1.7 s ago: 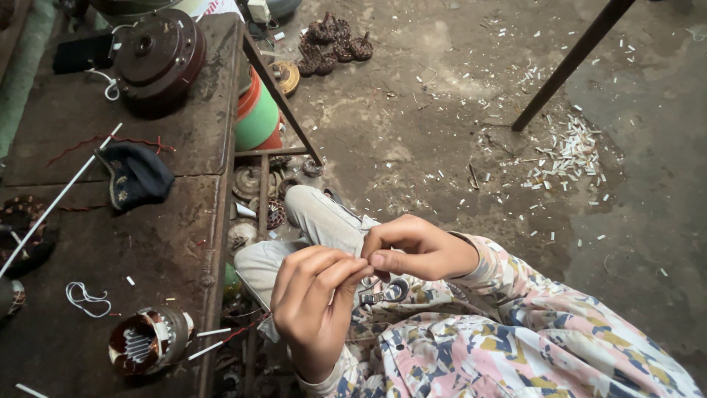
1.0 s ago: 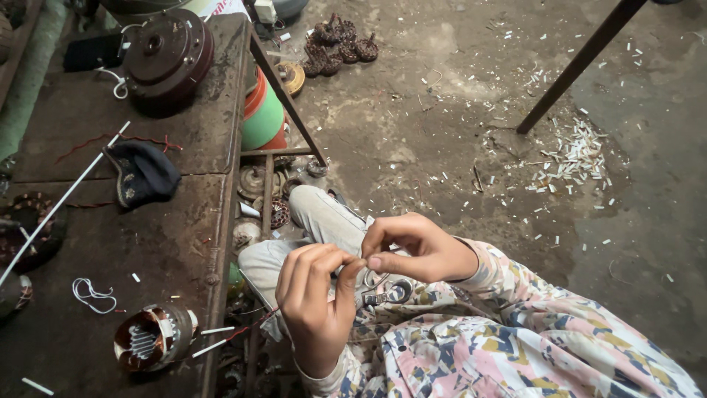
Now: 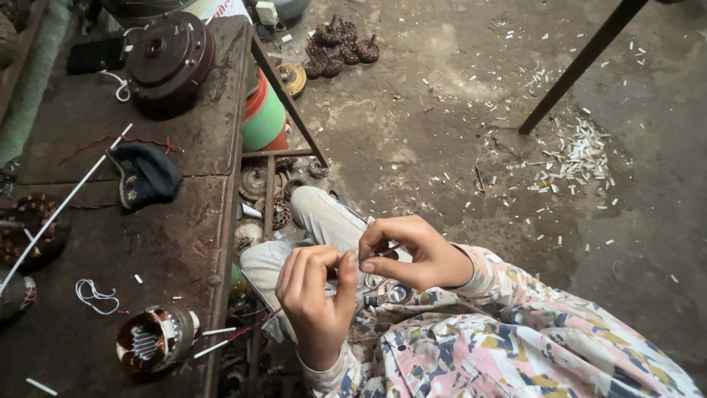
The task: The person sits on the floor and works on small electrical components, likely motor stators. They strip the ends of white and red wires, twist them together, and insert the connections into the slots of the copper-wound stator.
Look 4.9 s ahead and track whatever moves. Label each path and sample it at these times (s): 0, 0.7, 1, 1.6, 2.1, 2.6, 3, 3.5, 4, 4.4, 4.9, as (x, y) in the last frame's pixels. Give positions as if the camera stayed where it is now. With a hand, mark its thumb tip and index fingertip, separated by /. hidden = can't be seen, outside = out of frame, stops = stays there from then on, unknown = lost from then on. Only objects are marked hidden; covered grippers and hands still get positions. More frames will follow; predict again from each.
twisted red and black lead wires: (265, 318) (261, 322) (261, 322) (260, 322) (263, 322) (261, 324) (259, 324) (248, 328) (254, 324) (271, 309) (273, 310)
left hand: (351, 249)/(336, 261) (360, 260)/(345, 255) (356, 257)/(342, 257) (351, 256)/(338, 262) (347, 259)/(337, 267) (351, 266)/(332, 263) (345, 267)/(331, 268) (294, 317)/(284, 320) (210, 380)/(203, 388) (235, 319)/(223, 320) (270, 317)/(263, 316)
right hand: (368, 270)/(368, 259) (368, 259)/(365, 261) (368, 266)/(368, 259) (366, 268)/(367, 263) (364, 270)/(364, 268) (365, 265)/(362, 265) (360, 272)/(361, 268) (319, 313)/(318, 310) (306, 317)/(303, 310) (309, 302)/(308, 299) (288, 305)/(286, 297)

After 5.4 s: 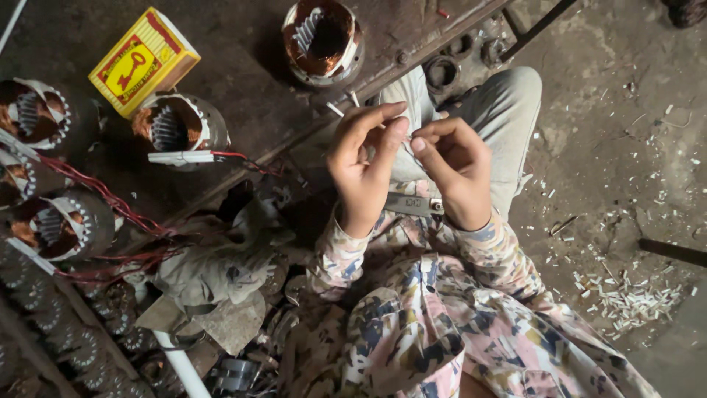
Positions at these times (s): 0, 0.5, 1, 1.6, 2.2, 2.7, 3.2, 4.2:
twisted red and black lead wires: (408, 138) (404, 141) (389, 138) (405, 142) (391, 141) (390, 141) (373, 136) (350, 137)
left hand: (401, 128)/(396, 115) (422, 80)/(408, 37) (391, 8)/outside (403, 119)/(409, 71) (361, 154)/(362, 126) (377, 126)/(376, 91) (343, 161)/(342, 145) (335, 167)/(337, 157)
right hand: (417, 145)/(422, 140) (410, 149)/(412, 142) (408, 150)/(408, 145) (411, 150)/(413, 144) (420, 141)/(418, 140) (407, 149)/(404, 147) (396, 155)/(395, 149) (355, 147)/(354, 137)

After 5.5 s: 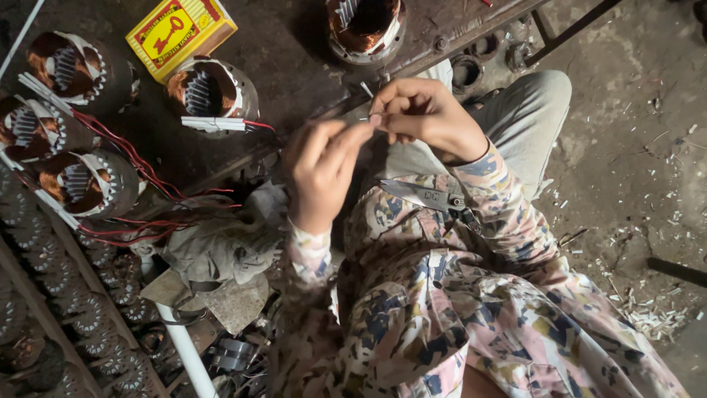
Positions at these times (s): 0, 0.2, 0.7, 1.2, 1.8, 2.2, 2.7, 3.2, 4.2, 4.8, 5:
twisted red and black lead wires: (378, 117) (374, 114) (387, 114) (387, 117) (393, 116) (392, 118) (392, 118) (384, 118) stops
left hand: (360, 133)/(363, 121) (358, 107)/(358, 96) (372, 128)/(368, 121) (378, 143)/(373, 135) (373, 131)/(368, 124) (379, 139)/(375, 132) (374, 128)/(368, 122) (368, 121)/(362, 113) (373, 125)/(366, 117) (382, 141)/(374, 134) (368, 126)/(362, 118)
right hand: (382, 125)/(375, 118) (383, 126)/(377, 117) (383, 127)/(379, 115) (384, 127)/(381, 118) (393, 128)/(385, 115) (395, 128)/(389, 119) stops

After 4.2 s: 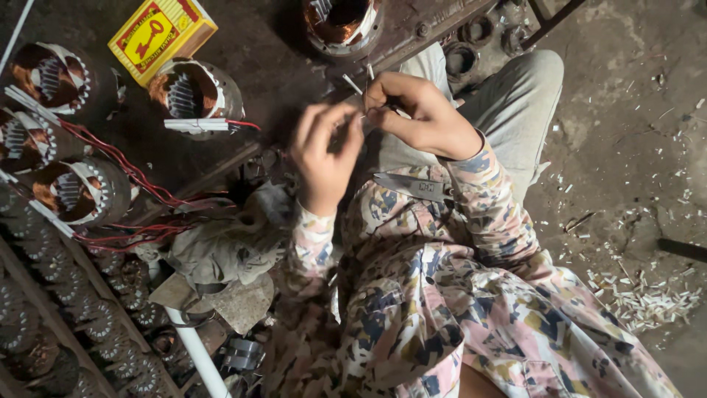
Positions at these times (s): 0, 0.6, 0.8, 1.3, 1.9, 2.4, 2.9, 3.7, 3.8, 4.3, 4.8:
twisted red and black lead wires: (372, 108) (374, 112) (373, 112) (373, 111) (374, 112) (372, 112) (373, 111) (372, 111) (372, 111) (373, 111) (400, 118)
left hand: (360, 117)/(352, 109) (370, 132)/(361, 126) (355, 118)/(347, 111) (360, 119)/(351, 111) (370, 134)/(362, 125) (365, 132)/(357, 124) (358, 126)/(351, 119) (365, 124)/(359, 114) (365, 121)/(360, 112) (358, 119)/(357, 114) (363, 134)/(361, 124)
right hand: (375, 118)/(377, 114) (377, 120)/(379, 113) (377, 120)/(379, 113) (378, 120)/(379, 114) (379, 119)/(380, 113) (380, 121)/(380, 114) (380, 121)/(381, 114) (377, 121)/(381, 116) (378, 119)/(381, 115) (373, 119)/(375, 112) (483, 221)/(485, 194)

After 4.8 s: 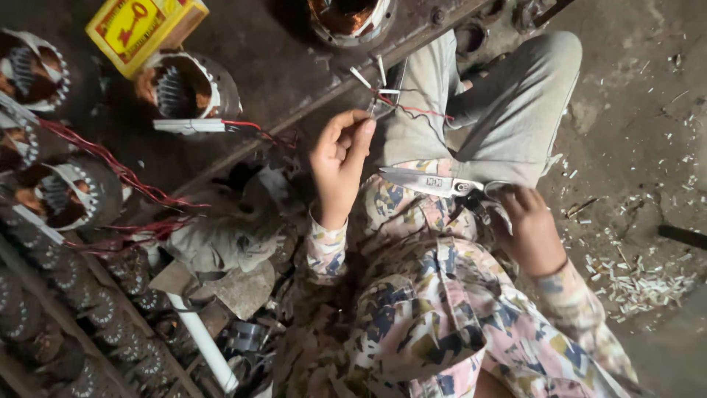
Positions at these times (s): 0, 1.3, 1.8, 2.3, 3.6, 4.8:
twisted red and black lead wires: (409, 109) (408, 109) (411, 109) (412, 108) (409, 107) (398, 99)
large metal scissors: (453, 187) (433, 158) (436, 153) (437, 160) (449, 209) (448, 211)
left hand: (369, 127)/(367, 116) (353, 131)/(346, 117) (353, 128)/(349, 119) (357, 129)/(358, 119) (363, 92)/(358, 79) (382, 102)/(387, 92)
right hand: (490, 215)/(493, 187) (448, 211)/(464, 171) (461, 189)/(467, 169) (441, 208)/(458, 174) (491, 232)/(478, 209) (401, 108)/(408, 101)

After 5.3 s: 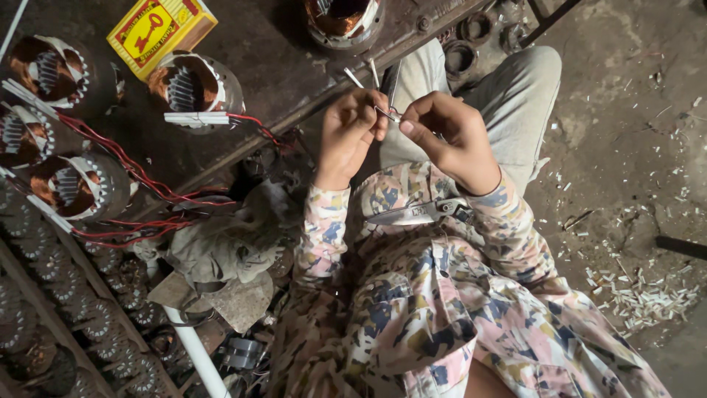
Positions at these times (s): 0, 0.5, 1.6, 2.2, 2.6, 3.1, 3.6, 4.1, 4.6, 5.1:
white insulating sleeve: (391, 117) (395, 116) (389, 106) (401, 105) (387, 102) (384, 89) (377, 57) (378, 34) (370, 12) (370, 8)
left hand: (370, 109)/(379, 104) (374, 108)/(380, 103) (376, 106)/(377, 97) (369, 97)/(374, 90) (363, 95)/(368, 89) (347, 80)/(352, 74) (342, 57)/(341, 56) (354, 54)/(348, 42) (348, 47)/(342, 36) (346, 45)/(339, 31)
right hand: (405, 127)/(410, 123) (407, 127)/(413, 124) (397, 104)/(402, 107) (404, 117)/(406, 115) (402, 115)/(399, 116) (408, 103)/(407, 98) (406, 60)/(411, 56) (405, 31)/(409, 24) (390, 1)/outside outside

